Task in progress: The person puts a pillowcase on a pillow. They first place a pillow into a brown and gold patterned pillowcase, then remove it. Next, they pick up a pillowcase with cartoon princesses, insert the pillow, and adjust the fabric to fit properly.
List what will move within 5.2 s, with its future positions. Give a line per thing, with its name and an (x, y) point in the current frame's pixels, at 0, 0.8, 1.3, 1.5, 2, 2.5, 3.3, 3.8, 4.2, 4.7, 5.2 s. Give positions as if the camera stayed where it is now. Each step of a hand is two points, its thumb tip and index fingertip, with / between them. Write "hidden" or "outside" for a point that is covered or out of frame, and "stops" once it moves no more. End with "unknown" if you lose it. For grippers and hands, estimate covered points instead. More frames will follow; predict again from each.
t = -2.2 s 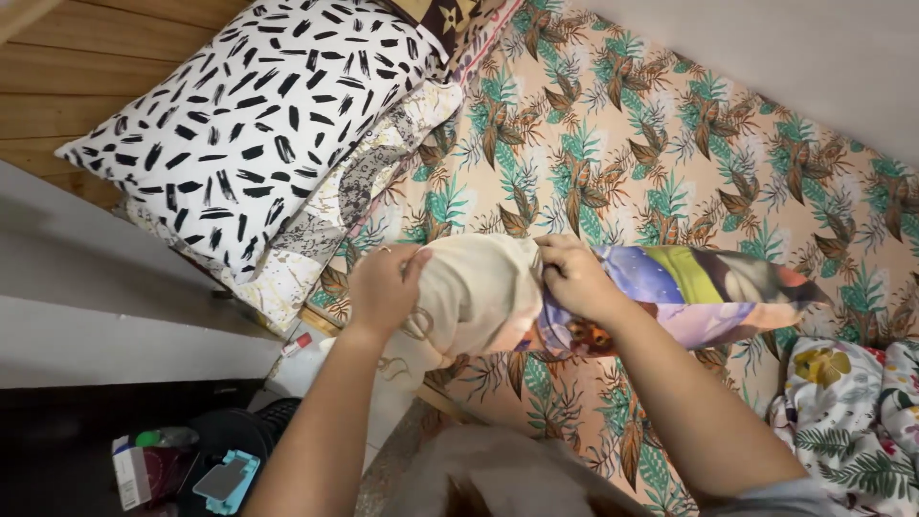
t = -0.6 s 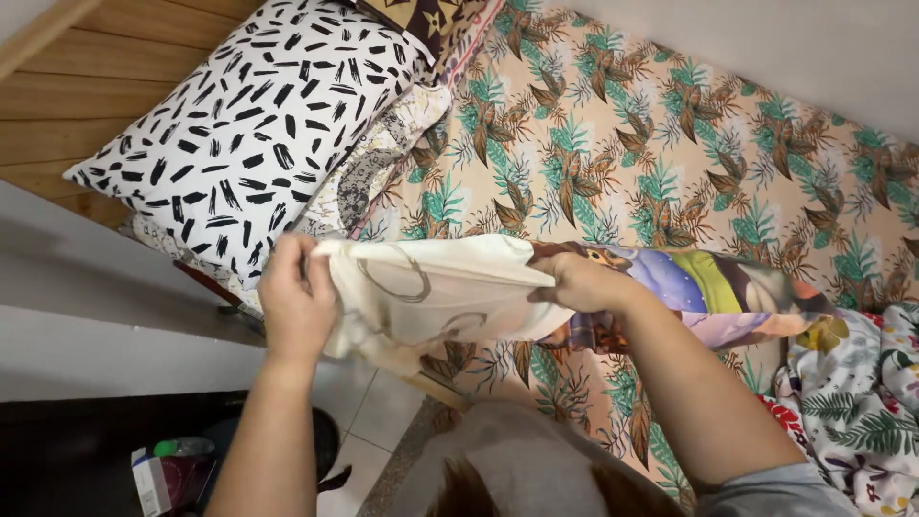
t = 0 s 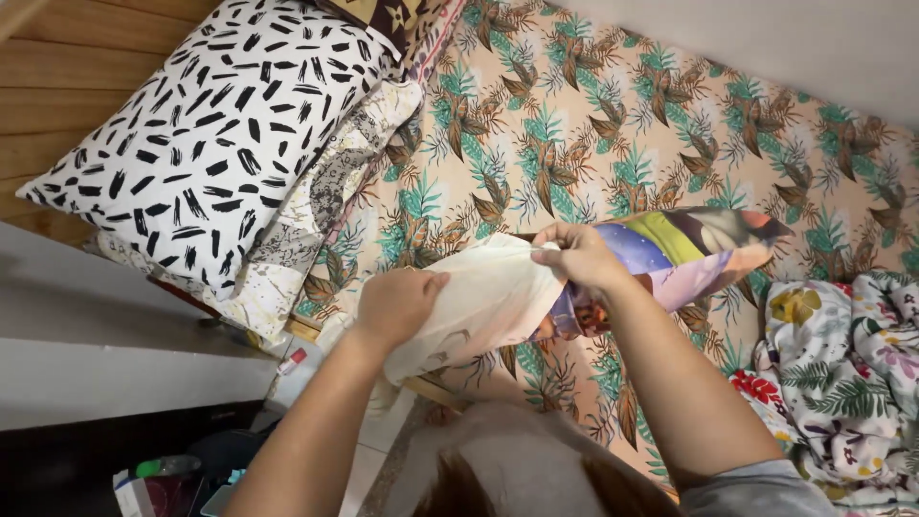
cream pillowcase with ring pattern: (467, 309) (464, 323) (447, 257) (447, 238) (431, 246) (447, 269) (416, 268) (437, 296) (435, 302) (436, 258) (514, 110)
cartoon princess pillow: (639, 273) (642, 294) (662, 258) (636, 238) (593, 269) (604, 292) (652, 287) (639, 323) (654, 334) (650, 364) (653, 327)
left hand: (445, 279)/(434, 294) (511, 270)/(520, 262) (587, 270)/(597, 254) (538, 327)/(546, 321) (501, 318)/(498, 311) (473, 349)/(444, 321) (509, 295)/(497, 282) (583, 335)/(578, 327) (564, 311)/(556, 311) (568, 320)/(571, 296) (469, 221)/(454, 204)
right hand: (534, 255)/(535, 249) (560, 305)/(561, 261) (595, 284)/(602, 265) (591, 321)/(591, 313) (564, 293)/(569, 261) (553, 256)/(566, 209) (576, 322)/(565, 287) (524, 335)/(528, 315) (591, 359)/(587, 301) (597, 302)/(583, 276) (712, 248)/(726, 221)

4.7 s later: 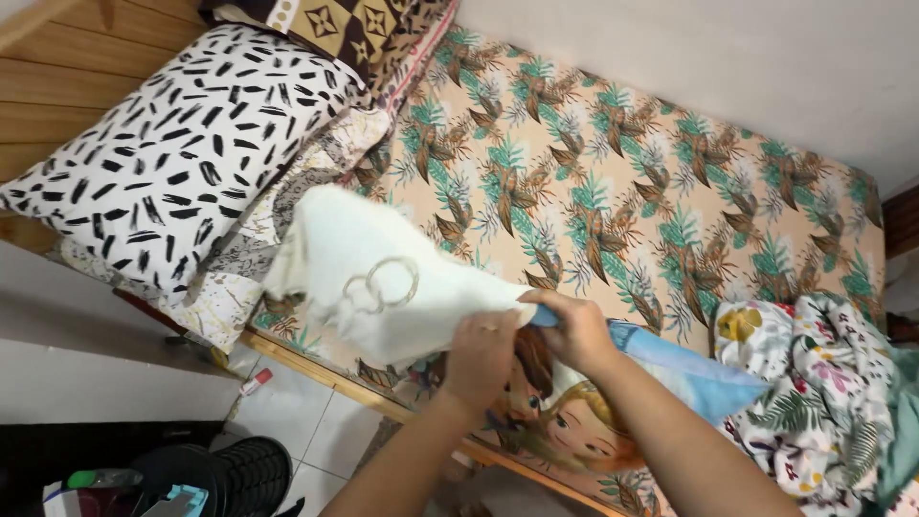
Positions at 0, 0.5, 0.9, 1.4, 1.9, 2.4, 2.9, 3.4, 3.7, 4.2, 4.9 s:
cream pillowcase with ring pattern: (381, 280) (447, 138) (532, 75) (594, 130) (591, 113) (579, 172) (552, 196) (474, 198) (481, 198) (481, 247) (474, 232)
cartoon princess pillow: (589, 381) (583, 341) (560, 288) (576, 314) (577, 307) (576, 347) (545, 349) (516, 374) (544, 369) (555, 426) (557, 397)
left hand: (511, 339)/(512, 315) (413, 244)/(397, 227) (375, 215)/(382, 217) (458, 259)/(453, 240) (444, 183)/(444, 178) (467, 219)/(462, 188) (426, 217)/(424, 210) (527, 244)/(527, 226) (514, 274)/(513, 259) (587, 352)/(578, 351) (523, 328)/(528, 320)
right hand: (539, 321)/(523, 296) (630, 263)/(639, 238) (709, 229)/(718, 214) (673, 253)/(684, 239) (740, 261)/(731, 238) (727, 291)/(707, 285) (711, 306)/(691, 304) (512, 366)/(539, 316) (563, 328)/(564, 281) (568, 305)/(574, 296) (580, 328)/(576, 308)

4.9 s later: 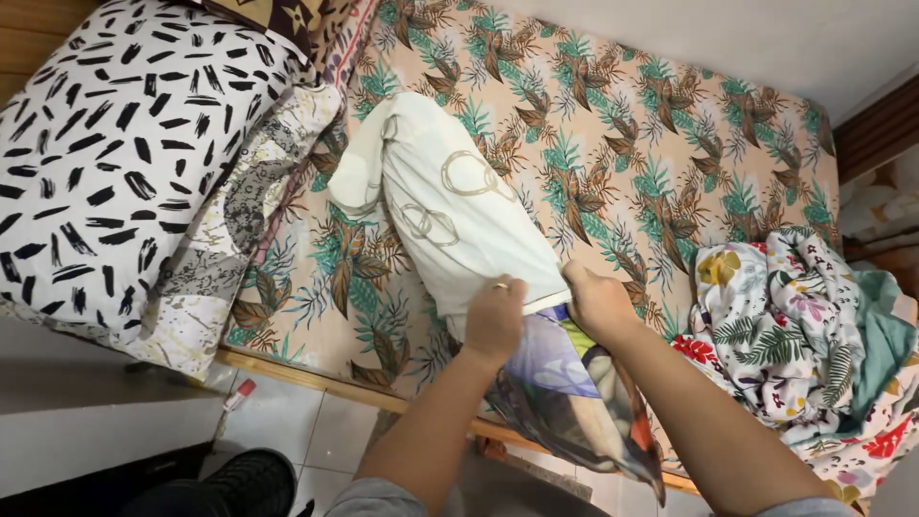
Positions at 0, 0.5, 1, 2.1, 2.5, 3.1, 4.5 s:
cream pillowcase with ring pattern: (452, 208) (450, 202) (439, 217) (343, 188) (325, 173) (332, 150) (350, 152)
cartoon princess pillow: (560, 366) (547, 369) (535, 404) (414, 370) (395, 362) (405, 343) (427, 296)
left hand: (517, 302)/(521, 293) (499, 306)/(500, 295) (538, 343)/(536, 337) (330, 326)/(321, 329) (294, 309)/(286, 313) (314, 269)/(302, 267) (247, 271)/(239, 272)
right hand: (573, 292)/(567, 273) (538, 363)/(564, 297) (544, 283)/(538, 271) (353, 284)/(343, 270) (315, 261)/(307, 248) (339, 219)/(332, 202) (453, 192)/(450, 167)

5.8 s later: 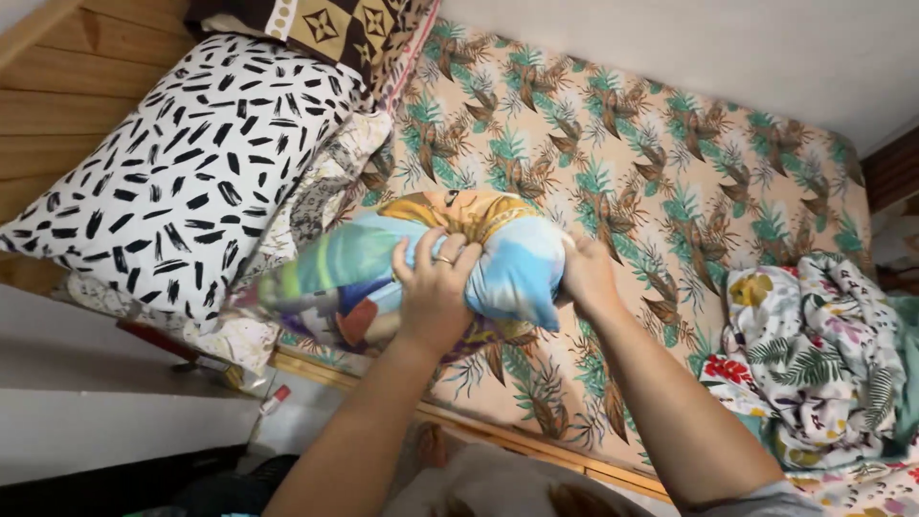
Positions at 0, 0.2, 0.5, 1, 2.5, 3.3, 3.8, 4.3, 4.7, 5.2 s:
cream pillowcase with ring pattern: (566, 247) (634, 210) (696, 237) (655, 244) (678, 269) (576, 254) (523, 326) (578, 307) (572, 327) (584, 306)
cartoon princess pillow: (424, 273) (508, 274) (563, 292) (515, 306) (778, 394) (641, 443) (634, 441) (721, 423) (722, 411) (799, 360)
left hand: (467, 283)/(476, 247) (528, 314)/(509, 267) (569, 339)/(553, 260) (613, 299)/(614, 270) (696, 315)/(678, 308) (742, 365)/(762, 335) (460, 380)/(454, 368) (485, 366)/(487, 313) (503, 378)/(511, 345) (568, 308)/(576, 292)
right hand: (557, 241)/(542, 247) (578, 234)/(578, 239) (614, 255)/(626, 249) (589, 304)/(583, 291) (736, 402)/(801, 349) (706, 322)/(737, 316) (591, 427)/(607, 447) (713, 346)/(706, 350) (673, 435)/(691, 420) (710, 342)/(731, 305)

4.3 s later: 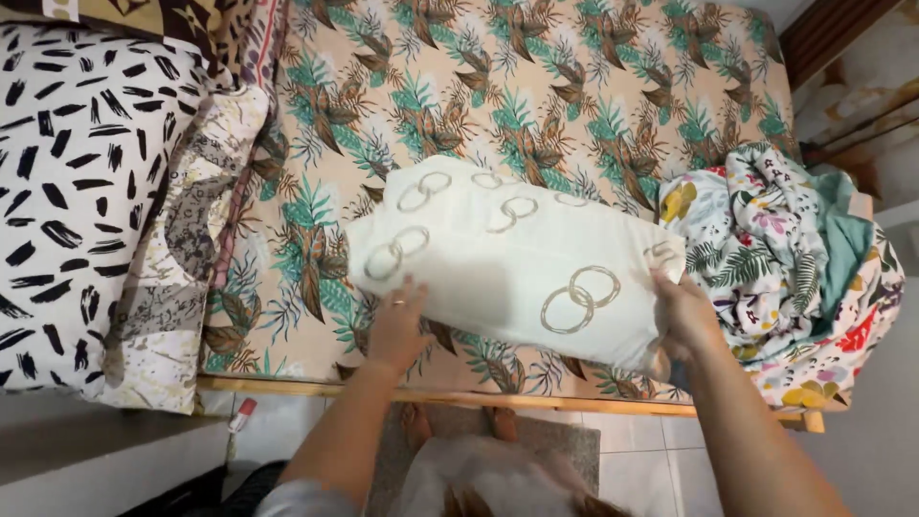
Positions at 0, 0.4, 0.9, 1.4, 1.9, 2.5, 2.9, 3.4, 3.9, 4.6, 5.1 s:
cream pillowcase with ring pattern: (517, 266) (517, 283) (518, 270) (498, 328) (491, 330) (506, 309) (523, 312) (527, 322) (528, 302) (506, 280) (493, 284)
cartoon princess pillow: (668, 359) (669, 341) (735, 294) (719, 305) (703, 316) hidden hidden hidden hidden (654, 173) (652, 176)
left hand: (431, 347)/(423, 291) (456, 349)/(458, 314) (499, 280)/(505, 261) (444, 299)/(440, 290) (363, 293)/(368, 289) (378, 295)/(373, 295) (315, 302)/(316, 298) (324, 332)/(326, 331) (364, 309)/(368, 305) (402, 284)/(399, 282) (362, 309)/(361, 306)
right hand: (655, 281)/(649, 283) (626, 373)/(642, 352) (649, 283)/(668, 239) (692, 265)/(704, 252) (663, 323)/(687, 310) (717, 255)/(715, 255) (493, 304)/(497, 274) (422, 323)/(404, 320) (430, 286)/(423, 285) (406, 314)/(399, 306) (384, 298)/(387, 296)

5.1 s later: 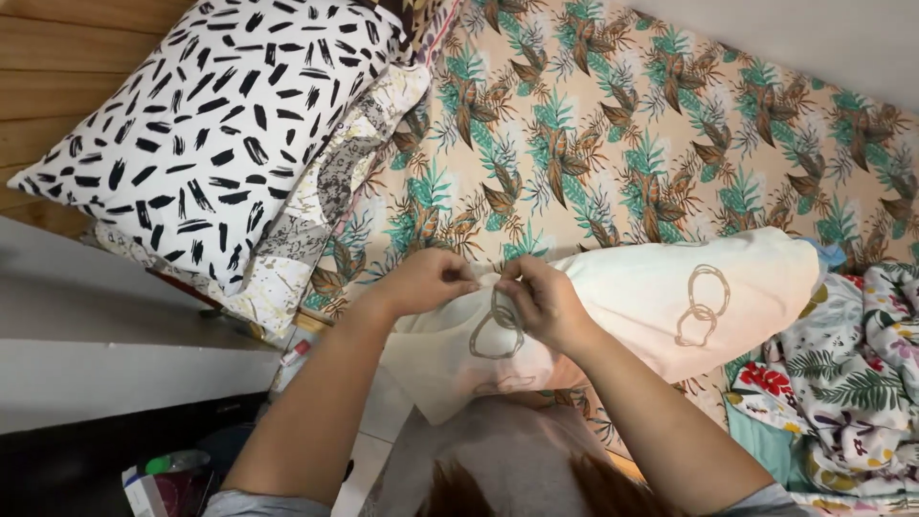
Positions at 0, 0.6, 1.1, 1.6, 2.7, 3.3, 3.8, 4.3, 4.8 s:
cream pillowcase with ring pattern: (610, 309) (614, 310) (620, 317) (630, 325) (662, 199) (587, 279) (560, 375) outside outside
cartoon princess pillow: (827, 256) (835, 264) (848, 283) (856, 301) (831, 211) (640, 212) (614, 311) outside outside
left hand: (477, 291)/(473, 289) (483, 264)/(477, 263) (482, 249)/(479, 257) (490, 311)/(477, 295) (659, 276)/(642, 194) (502, 135)/(495, 126) (580, 132)/(554, 159) (788, 295)/(792, 288) (829, 280)/(839, 279)
right hand: (503, 288)/(506, 286) (524, 284)/(520, 281) (514, 300)/(509, 289) (538, 298)/(547, 295) (687, 204)/(673, 192) (826, 280)/(843, 262) (762, 435)/(764, 415) outside outside

